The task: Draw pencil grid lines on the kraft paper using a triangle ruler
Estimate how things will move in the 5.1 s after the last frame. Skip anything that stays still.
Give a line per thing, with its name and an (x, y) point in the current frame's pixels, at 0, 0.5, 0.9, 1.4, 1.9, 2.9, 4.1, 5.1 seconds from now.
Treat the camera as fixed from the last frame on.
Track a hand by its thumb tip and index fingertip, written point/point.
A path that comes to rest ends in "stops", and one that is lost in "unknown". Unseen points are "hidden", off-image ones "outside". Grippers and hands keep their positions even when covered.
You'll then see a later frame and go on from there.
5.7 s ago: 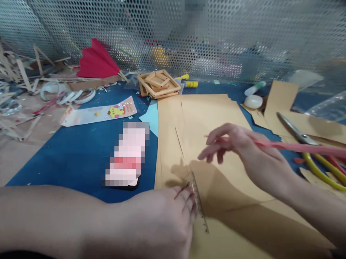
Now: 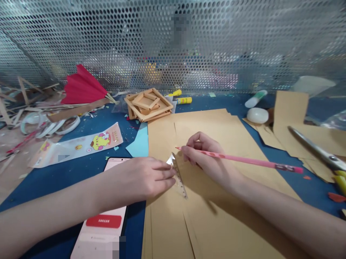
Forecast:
pink pencil: (238, 158) (236, 152) (232, 146) (232, 147) (231, 146) (215, 147) (280, 206) (284, 212)
clear plastic triangle ruler: (176, 176) (178, 178) (178, 177) (178, 177) (178, 177) (178, 177) (194, 235) (197, 237)
left hand: (165, 180)/(176, 180) (168, 182)/(178, 181) (169, 182)/(178, 181) (168, 179)/(178, 180) (169, 180)/(178, 181) (169, 181)/(176, 181) outside/(196, 246) outside/(199, 248)
right hand: (184, 147)/(189, 148) (184, 146)/(195, 151) (184, 146)/(198, 153) (185, 147)/(197, 154) (186, 148)/(197, 154) (190, 172)/(205, 173) (201, 190)/(221, 200) (201, 191)/(220, 202)

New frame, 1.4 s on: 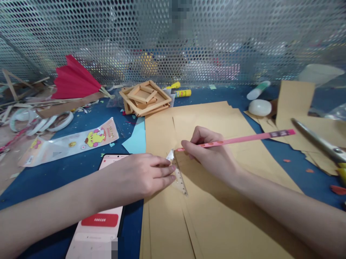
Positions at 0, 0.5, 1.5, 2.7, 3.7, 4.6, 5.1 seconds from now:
pink pencil: (234, 141) (233, 140) (216, 142) (285, 202) (290, 208) (295, 210) (297, 210)
clear plastic triangle ruler: (176, 173) (177, 174) (177, 173) (194, 233) (197, 235) stops
left hand: (166, 176)/(176, 177) (167, 177)/(176, 177) (167, 179)/(175, 177) outside/(196, 244) outside/(199, 246) outside/(199, 250) outside/(198, 251)
right hand: (184, 142)/(196, 149) (184, 143)/(197, 149) (189, 168)/(205, 169) (201, 186)/(222, 196) (201, 188)/(221, 199) stops

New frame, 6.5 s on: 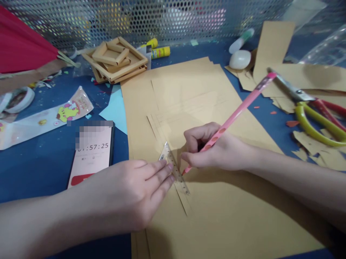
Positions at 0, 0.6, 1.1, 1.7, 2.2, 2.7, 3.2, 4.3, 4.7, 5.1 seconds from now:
pink pencil: (227, 124) (275, 172) (269, 170) (270, 170) (268, 170) (277, 159) (261, 163) (249, 91) (210, 83) (211, 86)
clear plastic triangle ruler: (174, 169) (178, 193) (181, 195) (184, 196) (184, 196) (184, 195) (184, 196) (154, 137) (157, 135) (160, 131)
left hand: (162, 187)/(177, 181) (167, 230)/(184, 206) (172, 240)/(185, 212) (173, 239)/(188, 212) (172, 235)/(186, 211) (171, 235)/(188, 210) (172, 238)/(188, 209) (141, 147)/(158, 141) (145, 142)/(156, 139) (149, 136)/(160, 134)
right hand: (183, 157)/(203, 154) (195, 166)/(217, 170) (191, 168)/(209, 174) (191, 168)/(211, 175) (191, 168)/(211, 174) (198, 187)/(224, 186) (202, 204)/(225, 197) (183, 117)/(207, 127) (162, 86)/(170, 98) (163, 88)/(170, 101)

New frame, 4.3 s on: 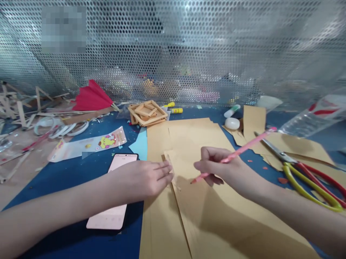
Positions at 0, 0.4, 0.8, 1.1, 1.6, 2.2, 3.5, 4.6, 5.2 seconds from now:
pink pencil: (232, 156) (212, 143) (213, 144) (212, 144) (214, 144) (213, 146) (213, 146) (199, 145) (233, 142)
clear plastic triangle ruler: (171, 173) (172, 171) (175, 168) (175, 168) (175, 168) (175, 167) (175, 167) (175, 166) (180, 195)
left hand: (162, 179)/(173, 176) (163, 175)/(170, 175) (166, 171)/(174, 170) (167, 171)/(175, 171) (168, 170)/(174, 170) (167, 170)/(173, 170) (168, 170)/(173, 170) (170, 170)/(174, 170) (171, 203)/(180, 198)
right hand: (194, 163)/(210, 172) (180, 138)/(184, 145) (181, 139)/(184, 147) (180, 139)/(184, 146) (182, 139)/(185, 145) (180, 146)/(186, 150) (181, 148)/(186, 151) (183, 168)/(190, 167) (188, 150)/(195, 155)

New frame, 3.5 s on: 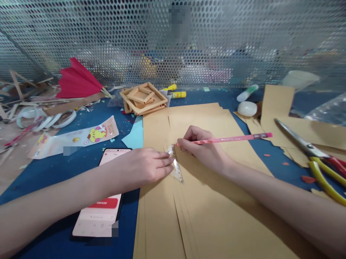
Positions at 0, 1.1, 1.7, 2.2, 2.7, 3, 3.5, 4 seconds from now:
pink pencil: (223, 140) (205, 138) (258, 137) (250, 173) (250, 173) (251, 173) (253, 174) (243, 172)
clear plastic triangle ruler: (175, 165) (174, 164) (179, 199) (183, 204) (185, 207) stops
left hand: (165, 168)/(172, 167) (167, 169)/(173, 168) (168, 209)/(179, 201) (173, 219)/(183, 209) (174, 225)/(184, 213) (174, 222)/(186, 214) stops
right hand: (181, 141)/(187, 144) (183, 165)/(193, 165) (190, 147)/(199, 152) (191, 169)/(205, 175) (190, 171)/(207, 178) (192, 172)/(207, 178) (192, 172)/(208, 179) (195, 190)/(213, 193)

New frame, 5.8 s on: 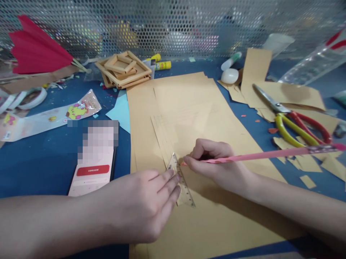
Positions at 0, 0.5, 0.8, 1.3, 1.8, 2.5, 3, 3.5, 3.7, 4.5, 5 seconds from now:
pink pencil: (258, 155) (257, 155) (258, 155) (251, 151) (234, 153) (230, 139) (216, 88) (209, 101) (211, 99) (212, 96) (210, 99)
clear plastic triangle ruler: (180, 181) (180, 182) (180, 181) (180, 182) (180, 182) (171, 165) (159, 132) (164, 128) stops
left hand: (169, 203)/(182, 190) (168, 202)/(181, 190) (170, 202)/(182, 190) (171, 202)/(183, 190) (170, 201)/(182, 189) (161, 175)/(172, 169) (149, 135)/(159, 135) (155, 131)/(163, 131) (155, 132)/(163, 131) (155, 131)/(164, 131) (156, 129)/(164, 131)
right hand: (188, 159)/(204, 164) (187, 160)/(204, 165) (188, 160)/(204, 165) (191, 176)/(210, 177) (193, 189)/(212, 184) (193, 149)/(212, 154) (173, 93)/(177, 104) (171, 100)/(176, 106) (172, 98)/(177, 104) (174, 96)/(178, 103) (171, 103)/(181, 105)

